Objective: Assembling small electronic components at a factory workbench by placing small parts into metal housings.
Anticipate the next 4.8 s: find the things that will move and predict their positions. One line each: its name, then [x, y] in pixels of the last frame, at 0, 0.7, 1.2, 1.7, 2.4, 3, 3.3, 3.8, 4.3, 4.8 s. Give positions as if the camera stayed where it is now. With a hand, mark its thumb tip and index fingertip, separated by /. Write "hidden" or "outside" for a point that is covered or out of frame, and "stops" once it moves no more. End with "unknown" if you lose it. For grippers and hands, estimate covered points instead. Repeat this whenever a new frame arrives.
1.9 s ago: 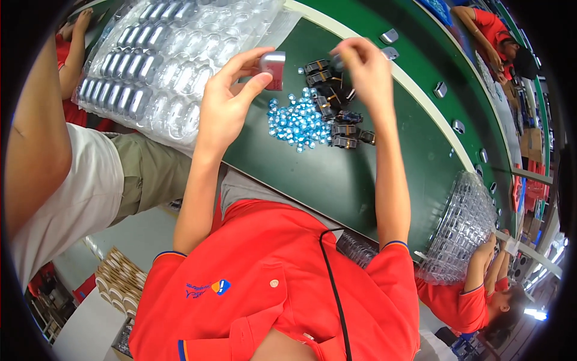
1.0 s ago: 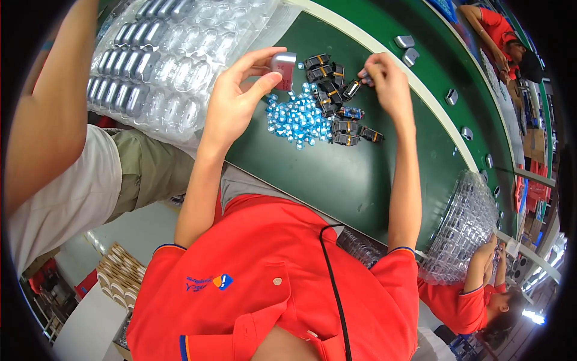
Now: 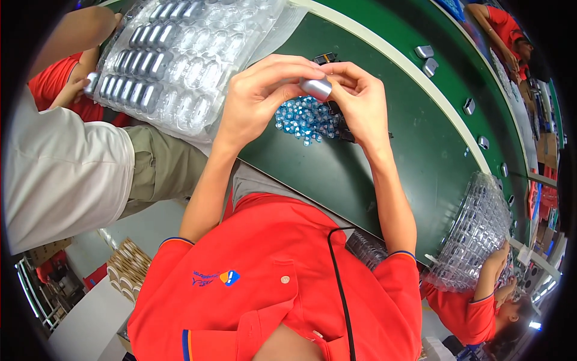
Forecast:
silver metal housing: [316, 88] [157, 75] [164, 59] [217, 42] [225, 46] [406, 31] [420, 46] [433, 64] stops
silver metal housing: hidden hidden hidden hidden hidden hidden hidden hidden [301, 54] [321, 64]
black plastic module: [325, 59] [325, 59] [307, 48] [305, 54] [317, 73] hidden hidden hidden hidden hidden
left hand: [298, 89]/[313, 74] [266, 80]/[276, 57] [262, 75]/[266, 51] [277, 61]/[278, 38] [289, 69]/[293, 44] [265, 3]/outside outside outside [295, 54]/[293, 37] [314, 61]/[315, 44]
right hand: [322, 81]/[319, 71] [315, 46]/[330, 40] [300, 54]/[315, 41] [298, 68]/[306, 41] [319, 69]/[294, 56] [400, 34]/[405, 29] [413, 50]/[418, 42] [375, 81]/[373, 74] [382, 76]/[379, 70] [383, 62]/[381, 55]

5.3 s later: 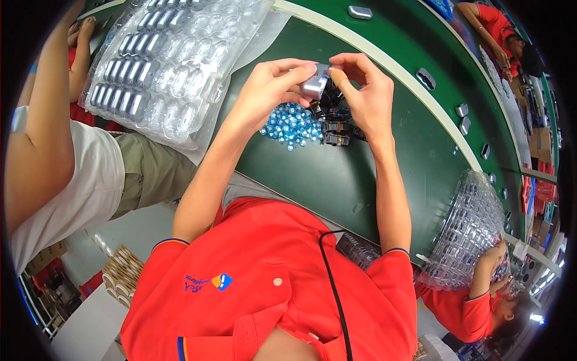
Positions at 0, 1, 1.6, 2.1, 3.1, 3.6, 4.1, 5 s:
silver metal housing: [315, 81] [399, 81] [392, 64] [331, 61] [309, 78] [332, 114] [385, 36] [399, 58]
black plastic module: [338, 90] [338, 90] [338, 90] [338, 90] [327, 74] [339, 99] hidden hidden
left hand: [312, 66]/[318, 67] [383, 84]/[386, 66] [374, 60]/[386, 46] [321, 64]/[327, 44] [311, 78]/[317, 58] [320, 105]/[335, 83] [205, 81]/[212, 61] [118, 132]/[114, 104]
right hand: [334, 70]/[333, 60] [382, 69]/[382, 64] [376, 90]/[375, 82] [343, 98]/[351, 90] [328, 90]/[335, 66] [338, 104]/[309, 89] [379, 38]/[385, 29] [382, 84]/[384, 79]

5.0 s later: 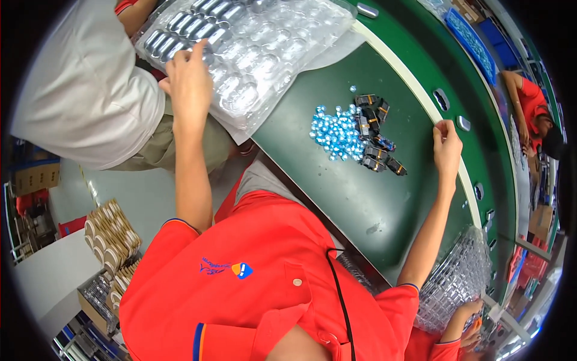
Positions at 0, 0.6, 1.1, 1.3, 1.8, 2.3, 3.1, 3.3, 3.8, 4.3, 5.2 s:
silver metal housing: hidden [390, 90] [411, 111] [413, 114] [378, 83] [368, 71] [423, 92] [430, 98] [409, 100] [382, 105] [477, 156]
black plastic module: [365, 100] [365, 100] [365, 100] [365, 100] [365, 100] [370, 97] [380, 92] [380, 91] [373, 99] hidden hidden
left hand: [199, 73]/[208, 43] [348, 88]/[363, 69] [382, 102]/[398, 102] [383, 109]/[399, 117] [348, 91]/[365, 86] [338, 83]/[358, 76] [382, 91]/[393, 72] [385, 92]/[396, 74] [374, 95]/[386, 76] [355, 100]/[375, 85] [274, 43]/[274, 22]
right hand: [436, 127]/[438, 124] [396, 110]/[394, 103] [392, 111]/[391, 102] [389, 109]/[386, 101] [409, 98]/[411, 105] [371, 82]/[382, 84] [402, 107]/[412, 88] [401, 107]/[411, 91] [398, 106]/[398, 90] [392, 105]/[385, 90] [363, 90]/[361, 84]

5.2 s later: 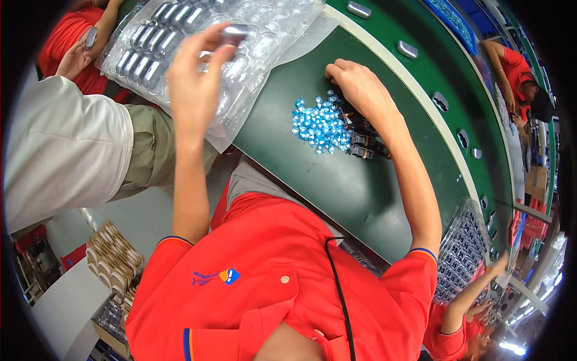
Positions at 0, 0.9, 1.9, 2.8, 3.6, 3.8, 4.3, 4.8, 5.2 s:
silver metal housing: [233, 37] [374, 101] [380, 118] [310, 78] [381, 93] [386, 100] [390, 131] [413, 47] [462, 129]
black plastic module: hidden hidden hidden hidden [357, 86] [359, 93] [359, 132] hidden hidden
left hand: [228, 49]/[224, 26] [351, 87]/[351, 78] [354, 108]/[351, 92] [307, 97]/[311, 75] [348, 95]/[343, 76] [348, 99]/[346, 84] [358, 139]/[370, 118] [224, 12]/[219, 1] [178, 18]/[179, 6]
right hand: [335, 79]/[333, 74] [369, 89]/[370, 82] [365, 96]/[362, 85] [371, 90]/[386, 87] [362, 107]/[368, 81] [364, 109]/[369, 80] [373, 138]/[348, 112] [411, 47]/[417, 39] [345, 79]/[343, 69]

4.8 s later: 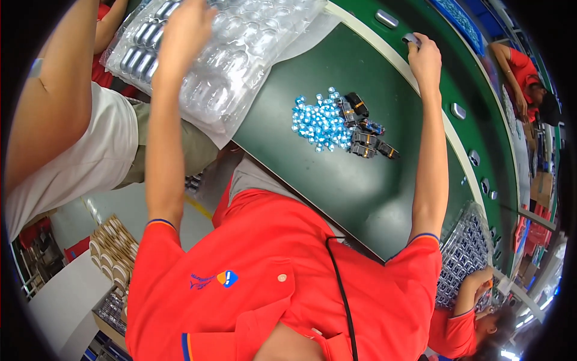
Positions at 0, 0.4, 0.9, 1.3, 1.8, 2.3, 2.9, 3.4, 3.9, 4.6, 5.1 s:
silver metal housing: [412, 41] [462, 130] stops
silver metal housing: hidden hidden [294, 75] [338, 82] [357, 103] [358, 118] [367, 128] [356, 119] [353, 116] [373, 163] [367, 157]
small blue button: [332, 89] [332, 89] [339, 88] [347, 87] hidden hidden hidden [360, 121] hidden hidden hidden
left hand: [211, 14]/[207, 3] [168, 21]/[168, 10] [290, 81]/[294, 57] [330, 86]/[339, 69] [343, 100]/[362, 94] [343, 111]/[363, 109] [352, 123]/[375, 120] [342, 121]/[361, 102] [341, 120]/[360, 86] [377, 154]/[384, 151] [371, 145]/[374, 146]
right hand: [411, 41]/[417, 33] [339, 76]/[337, 66] [329, 88]/[326, 78] [353, 90]/[351, 81] [364, 95]/[361, 86] [363, 106]/[357, 95] [373, 125]/[372, 118] [368, 130]/[362, 122] [359, 147]/[363, 137] [365, 181]/[360, 178] [361, 174]/[355, 168]

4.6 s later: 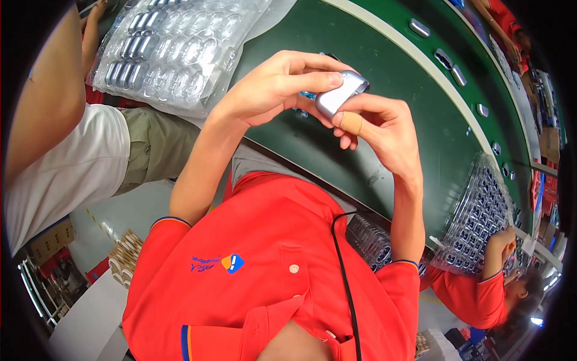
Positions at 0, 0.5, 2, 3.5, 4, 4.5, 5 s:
silver metal housing: [341, 94] [324, 95] [283, 23] [325, 57] [297, 58] [406, 27] [393, 25]
black module with blue battery: hidden hidden [356, 71] [350, 85] hidden hidden hidden
left hand: [339, 78]/[353, 82] [335, 76]/[345, 83] [285, 54]/[298, 34] [324, 76]/[336, 51] [323, 85]/[344, 65] outside outside
right hand: [336, 116]/[332, 116] [335, 114]/[327, 109] [362, 78]/[356, 61] [360, 83]/[355, 58] [353, 83]/[324, 63] [405, 29]/[412, 22] [326, 81]/[327, 76]

